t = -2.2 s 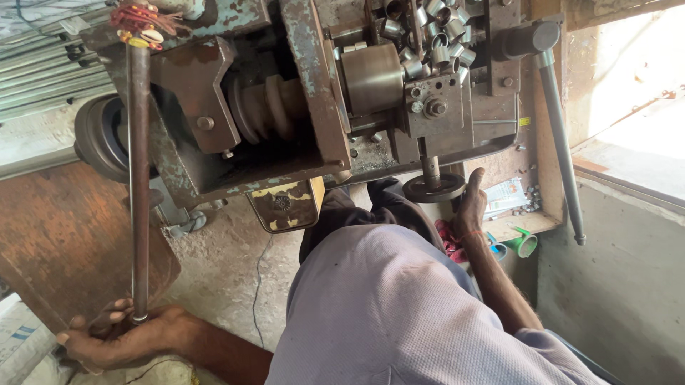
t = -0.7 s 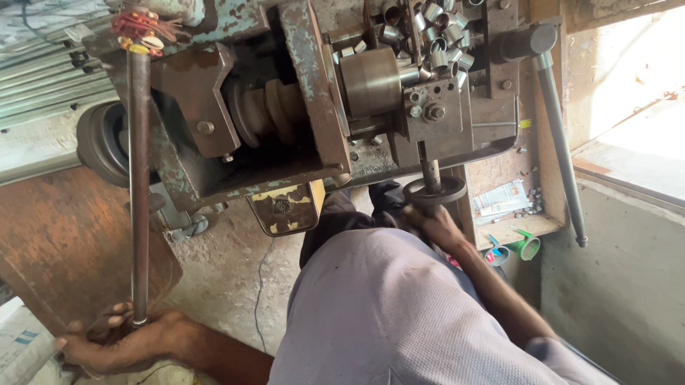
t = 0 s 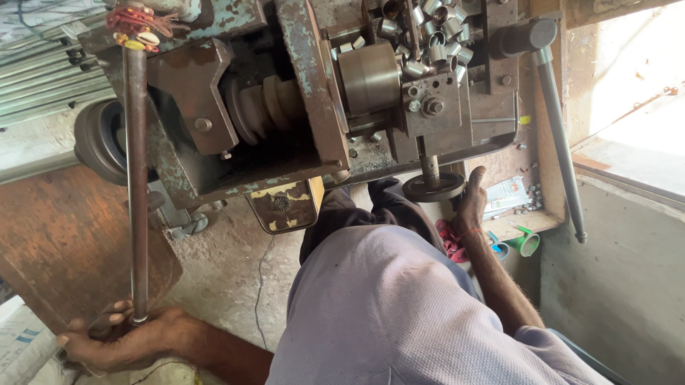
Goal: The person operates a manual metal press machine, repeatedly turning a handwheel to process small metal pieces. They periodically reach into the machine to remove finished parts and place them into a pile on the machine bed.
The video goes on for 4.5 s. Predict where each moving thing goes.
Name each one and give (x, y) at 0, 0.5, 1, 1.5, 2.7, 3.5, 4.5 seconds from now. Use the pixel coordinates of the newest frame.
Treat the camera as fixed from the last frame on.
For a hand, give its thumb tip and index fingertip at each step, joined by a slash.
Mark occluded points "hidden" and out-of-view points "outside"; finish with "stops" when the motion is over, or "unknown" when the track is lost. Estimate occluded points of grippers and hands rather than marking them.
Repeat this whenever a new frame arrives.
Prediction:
left hand: (65, 339)/(87, 315) (64, 338)/(86, 315) (69, 344)/(85, 317) (64, 343)/(88, 314) (99, 334)/(68, 326) (63, 342)/(82, 317) (67, 348)/(85, 318)
right hand: (483, 166)/(451, 186) (454, 192)/(444, 190) (423, 194)/(421, 188) (411, 205)/(411, 199) (449, 184)/(438, 184) (448, 194)/(442, 178) (470, 177)/(445, 201)

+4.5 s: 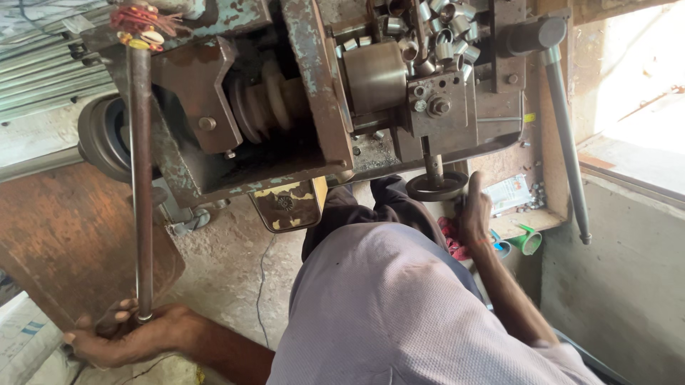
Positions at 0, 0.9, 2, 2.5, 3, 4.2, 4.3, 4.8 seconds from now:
right hand: (474, 177)/(448, 201) (417, 194)/(418, 193) (487, 169)/(452, 186) (443, 188)/(438, 187) (436, 190)/(427, 186) (486, 164)/(451, 181) (485, 171)/(452, 192) (449, 209)/(435, 206)

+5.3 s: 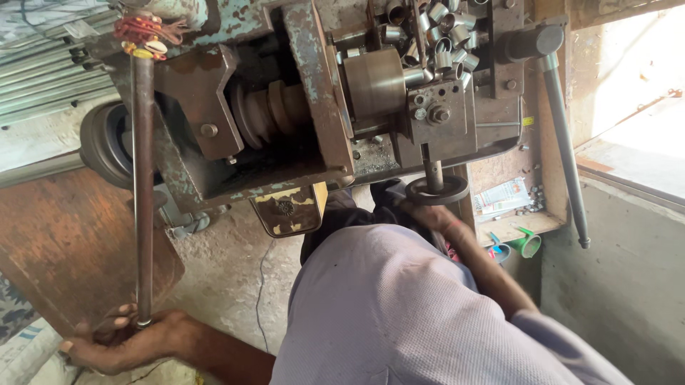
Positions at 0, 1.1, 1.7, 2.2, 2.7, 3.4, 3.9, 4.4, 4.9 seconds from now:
left hand: (65, 348)/(84, 320) (72, 345)/(90, 321) (83, 348)/(80, 326) (72, 349)/(96, 321) (68, 345)/(90, 322) stops
right hand: (404, 204)/(408, 200) (487, 175)/(453, 196) (438, 219)/(430, 228) (413, 211)/(411, 215) (458, 189)/(439, 203) (444, 193)/(434, 205) (411, 218)/(412, 223) (433, 213)/(428, 210) (478, 183)/(449, 191)

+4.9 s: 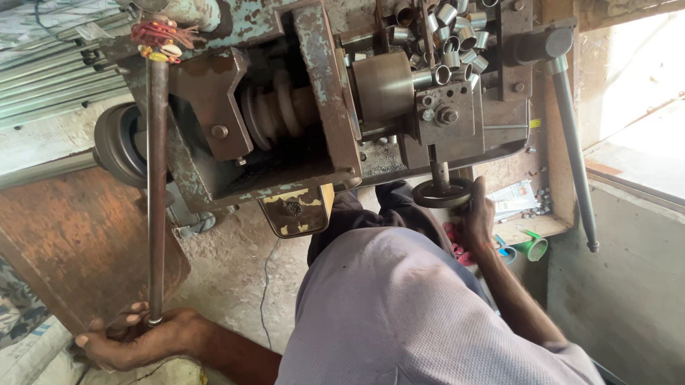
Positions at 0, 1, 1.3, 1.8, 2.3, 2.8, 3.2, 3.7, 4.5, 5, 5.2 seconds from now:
left hand: (82, 339)/(102, 315) (102, 338)/(96, 319) (104, 339)/(105, 317) (79, 340)/(102, 316) (88, 337)/(106, 316) (95, 338)/(105, 314) (122, 326)/(94, 325) (81, 338)/(101, 317) stops
right hand: (484, 184)/(455, 193) (469, 206)/(458, 209) (438, 196)/(434, 191) (454, 194)/(451, 187) (493, 179)/(459, 187) (446, 201)/(438, 212) (449, 216)/(442, 226) (417, 210)/(413, 205) (493, 177)/(458, 187) (423, 204)/(419, 201) (456, 194)/(448, 194)

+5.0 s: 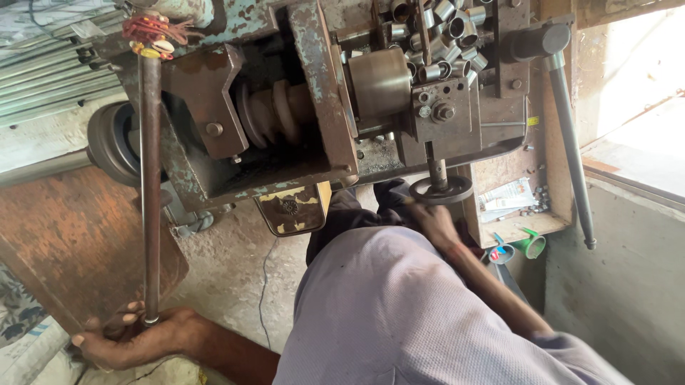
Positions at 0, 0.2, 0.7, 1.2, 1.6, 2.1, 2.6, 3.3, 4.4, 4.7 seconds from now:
left hand: (79, 339)/(96, 314) (77, 339)/(94, 315) (123, 331)/(89, 331) (72, 343)/(94, 318) (74, 340)/(93, 318) (80, 340)/(97, 316) (120, 334)/(84, 337) (73, 344)/(93, 317) (76, 339)/(94, 314) (76, 338)/(91, 313)
right hand: (420, 200)/(416, 197) (453, 190)/(445, 189) (437, 195)/(432, 186) (414, 204)/(413, 197) (487, 174)/(453, 185) (440, 196)/(432, 212) (416, 208)/(410, 209) (416, 201)/(418, 190) (413, 201)/(410, 204) (446, 215)/(441, 228)

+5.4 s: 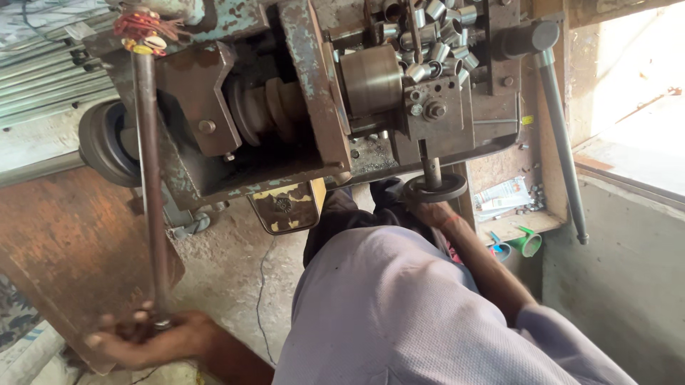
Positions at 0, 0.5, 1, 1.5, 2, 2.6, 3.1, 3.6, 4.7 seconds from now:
long steel lever with red thread: (152, 189) (170, 193) (164, 194) (160, 192) (159, 189) (145, 195) (146, 179) (173, 189) (177, 187)
left hand: (141, 309)/(104, 337) (173, 313)/(143, 334) (167, 314)/(134, 332) (160, 324)/(147, 318) (131, 333)/(144, 313) (86, 348)/(98, 323) (108, 324)/(117, 306) (164, 317)/(181, 310) (165, 308)/(195, 302)
right hand: (406, 200)/(399, 192) (406, 207)/(408, 212) (408, 196)/(402, 193) (409, 192)/(407, 190) (410, 191)/(401, 190) (399, 201)/(409, 201) (474, 135)/(502, 75) (445, 115)/outside (447, 58)/(431, 3)

